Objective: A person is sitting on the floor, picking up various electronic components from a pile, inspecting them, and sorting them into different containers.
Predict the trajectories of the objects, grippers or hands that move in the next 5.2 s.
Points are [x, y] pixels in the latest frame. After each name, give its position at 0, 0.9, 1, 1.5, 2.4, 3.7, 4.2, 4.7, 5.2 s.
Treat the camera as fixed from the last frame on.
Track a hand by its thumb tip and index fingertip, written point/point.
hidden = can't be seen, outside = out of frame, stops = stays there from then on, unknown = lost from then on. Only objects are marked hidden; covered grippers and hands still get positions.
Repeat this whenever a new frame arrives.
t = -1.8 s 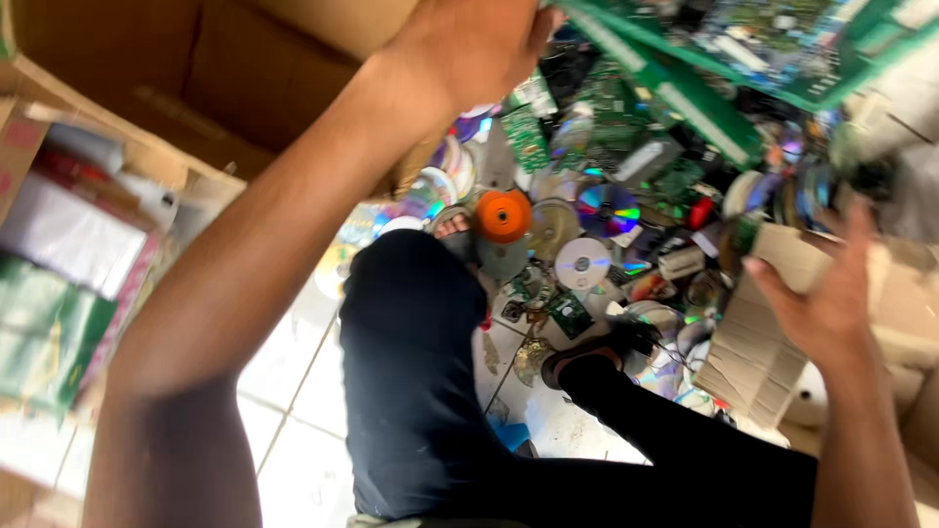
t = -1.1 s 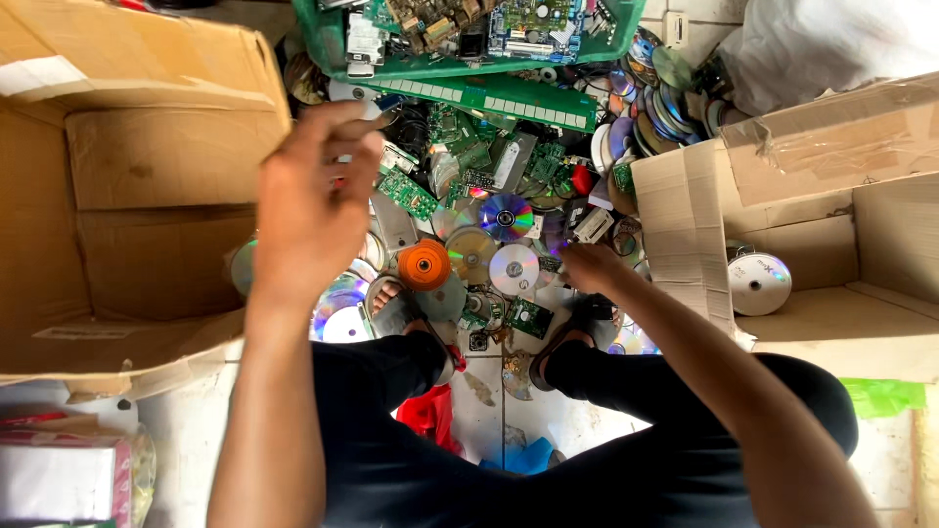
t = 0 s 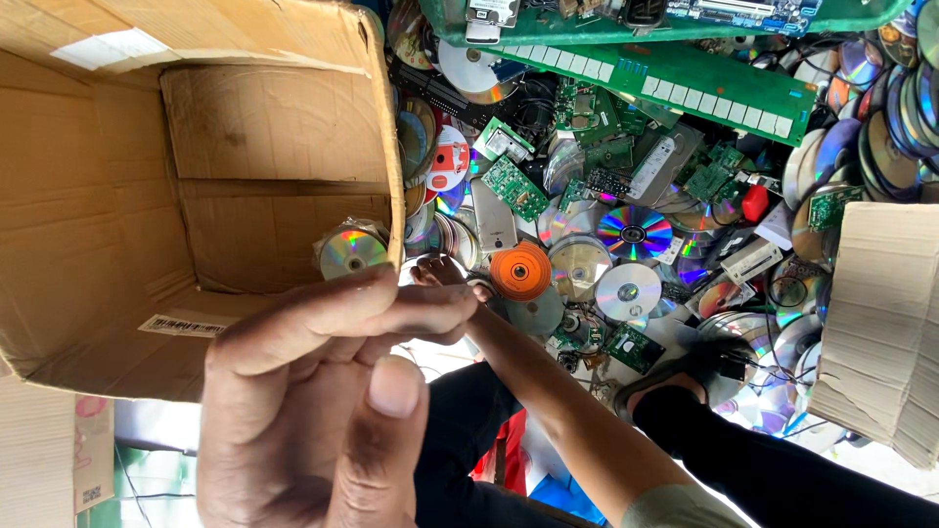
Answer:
small stack of shiny CDs: hidden [531, 237] [597, 253] hidden hidden hidden hidden hidden hidden
left hand: [395, 375]/[376, 287] [527, 275]/[504, 197] [573, 255]/[536, 182] [759, 214]/[745, 196] [859, 254]/[864, 233] [779, 205]/[800, 168] [793, 232]/[803, 213] [805, 230]/[813, 203] [822, 266]/[852, 241]
right hand: [427, 265]/[425, 245] [524, 215]/[530, 197] [603, 201]/[604, 187] [846, 192]/[877, 139] [744, 337]/outside outside [805, 293]/outside outside [821, 362]/outside

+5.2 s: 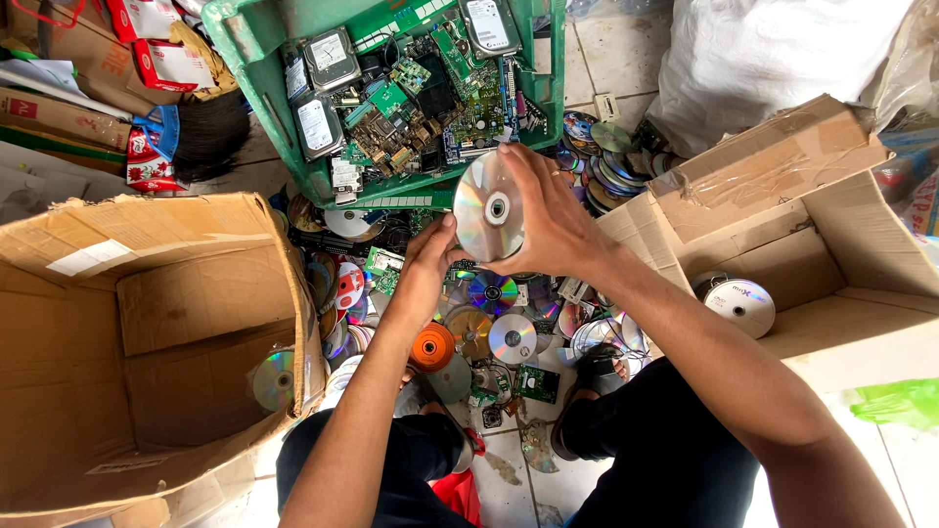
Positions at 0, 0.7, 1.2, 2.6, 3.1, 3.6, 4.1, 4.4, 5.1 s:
small stack of shiny CDs: [490, 207] [496, 212] [482, 226] [720, 309] [728, 305] [742, 314] stops
black Samsung mobile phone: hidden hidden hidden hidden hidden hidden hidden [542, 288] [478, 225]
left hand: [446, 218]/[474, 212] [505, 264]/[492, 225] [480, 263]/[485, 227] [480, 297]/[476, 253] [483, 280]/[469, 237] [458, 283]/[440, 244] [431, 277]/[413, 241] [438, 281]/[422, 244] [481, 245]/[480, 242]
right hand: [485, 264]/[501, 143] [488, 275]/[513, 161] [478, 299]/[503, 161] [708, 324]/[761, 293] [723, 297]/[772, 267] [580, 296]/[585, 293] [542, 284]/[554, 264] [551, 283]/[563, 259] [501, 251]/[495, 229]

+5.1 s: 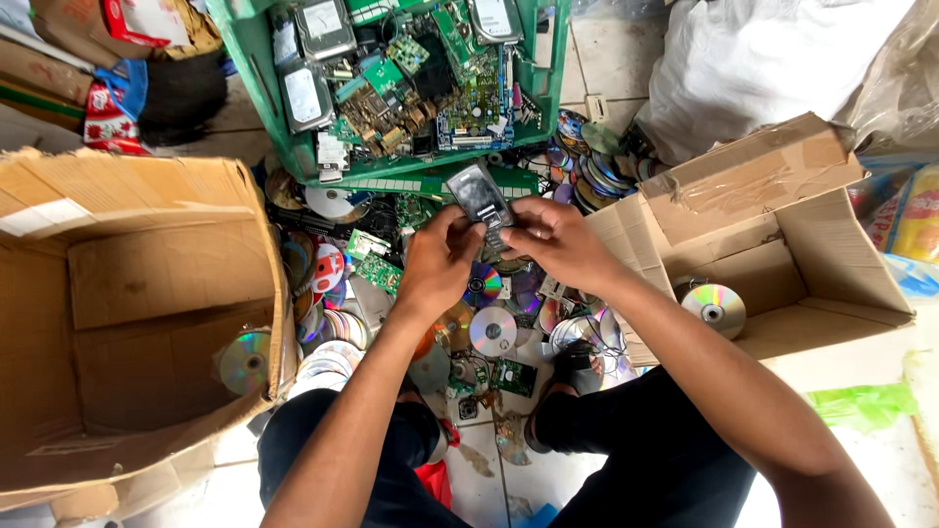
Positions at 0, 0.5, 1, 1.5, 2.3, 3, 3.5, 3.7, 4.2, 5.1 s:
left hand: [483, 226]/[481, 223] [474, 233]/[470, 200] [481, 240]/[481, 216] [478, 230]/[479, 216] [474, 238]/[478, 212] [476, 237]/[479, 214] [477, 244]/[482, 218] [476, 246]/[482, 223] [478, 253]/[481, 231] [461, 206]/[476, 202]
right hand: [503, 233]/[498, 211] [486, 227]/[492, 233] [500, 224]/[487, 225] [495, 240]/[486, 221] [493, 247]/[489, 224] [492, 246]/[489, 227] [496, 240]/[487, 226] [499, 237]/[487, 225] [498, 238]/[489, 233] [480, 238]/[476, 209]

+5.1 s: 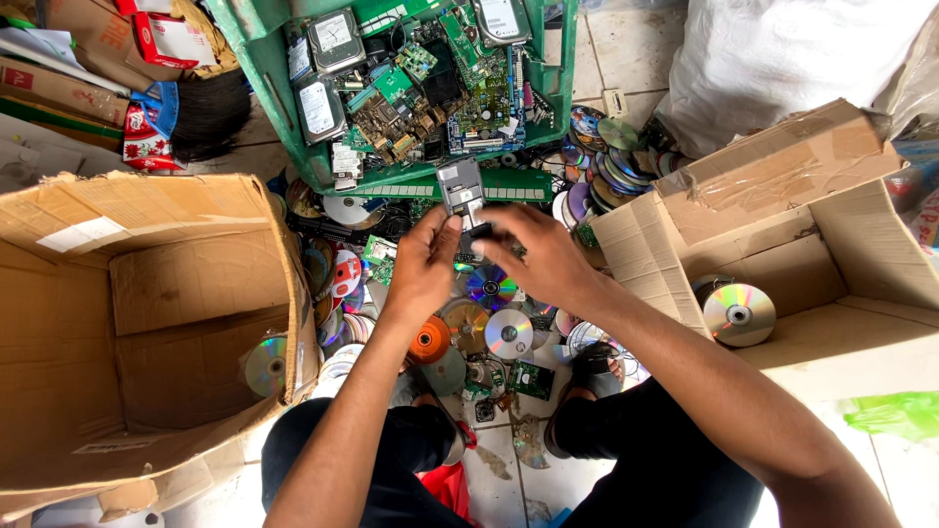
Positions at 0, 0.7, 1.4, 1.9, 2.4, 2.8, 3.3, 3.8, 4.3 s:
black Samsung mobile phone: [465, 202] [500, 228] [505, 227] [503, 233] [475, 220] [532, 243] [428, 67] hidden hidden
left hand: [458, 213]/[475, 208] [479, 237]/[488, 223] [487, 243]/[498, 224] [487, 247]/[492, 234] [457, 234]/[466, 220] [477, 357]/[469, 310] unknown
right hand: [479, 244]/[475, 215] [510, 210]/[511, 184] [508, 219]/[504, 167] [513, 206]/[506, 171] [498, 242]/[500, 240] [513, 249]/[526, 239] [448, 74]/[443, 76] [452, 138]/[443, 121] [514, 347]/[511, 343]

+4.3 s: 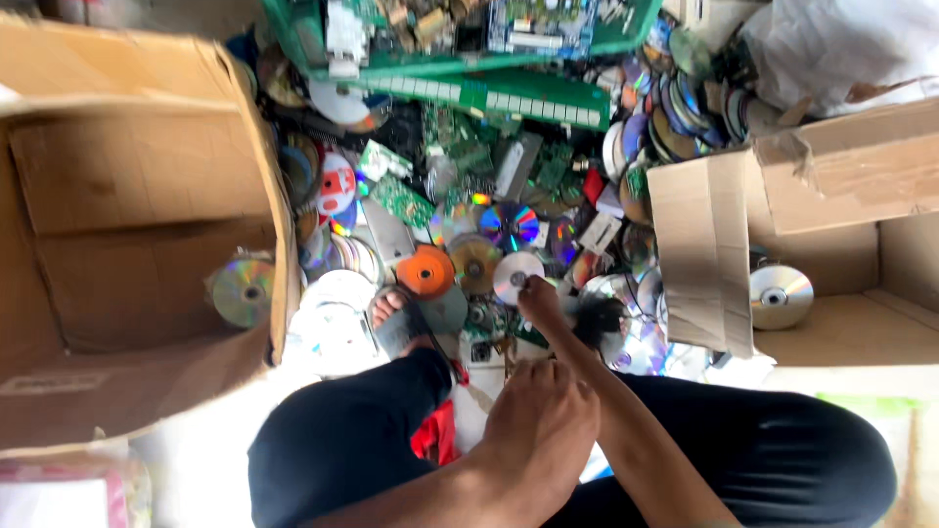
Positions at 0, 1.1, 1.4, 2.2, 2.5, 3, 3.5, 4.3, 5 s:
small blue circuit board with metal ports: hidden [515, 187] [557, 144] [589, 163] [600, 160] [603, 153] [585, 150] [606, 159] [627, 159]
left hand: [563, 416]/[569, 405] [488, 271]/[499, 245] [565, 166]/[519, 188] [571, 162]/[568, 118] [559, 161]/[570, 117] [560, 161]/[566, 116] [565, 154]/[571, 109] [588, 216]/[612, 131] [614, 219]/[640, 149]
right hand: [529, 288]/[523, 281] [534, 169]/[520, 152] [588, 160]/[568, 124] [606, 196]/[638, 119] [613, 193]/[657, 117] [617, 189]/[664, 108] [637, 160]/[599, 199] [639, 147]/[628, 145] [654, 145]/[637, 153]

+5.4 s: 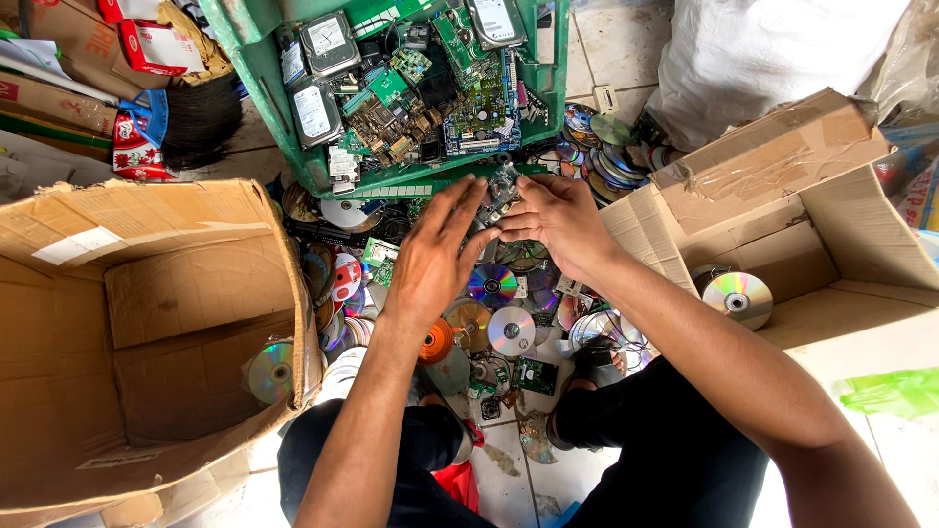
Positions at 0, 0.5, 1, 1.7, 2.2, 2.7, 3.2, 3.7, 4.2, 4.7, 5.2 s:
small blue circuit board with metal ports: [499, 191] [503, 195] [507, 200] [495, 211] [493, 208] [482, 213] [520, 194] [457, 54] hidden hidden hidden
dark green rectangular circuit board: [534, 375] [534, 375] [534, 375] [534, 375] [534, 375] [534, 375] [534, 375] [534, 375] [534, 375] [538, 371] [499, 333]
left hand: [495, 230]/[487, 184] [496, 230]/[495, 189] [495, 234]/[500, 201] [494, 241]/[487, 208] [489, 237]/[486, 204] [467, 238]/[467, 199] [478, 371]/[459, 307] [498, 370]/[481, 351] [459, 335]/[463, 317] [438, 304]/[420, 272] [437, 292]/[419, 269]
right hand: [519, 182]/[508, 193] [519, 186]/[509, 187] [520, 192]/[510, 194] [492, 193]/[494, 198] [494, 190]/[497, 202] [504, 196]/[490, 186] [526, 195]/[525, 188] [470, 65]/[475, 51] [488, 197]/[480, 186] [527, 373]/[531, 353] [493, 336]/[491, 325]

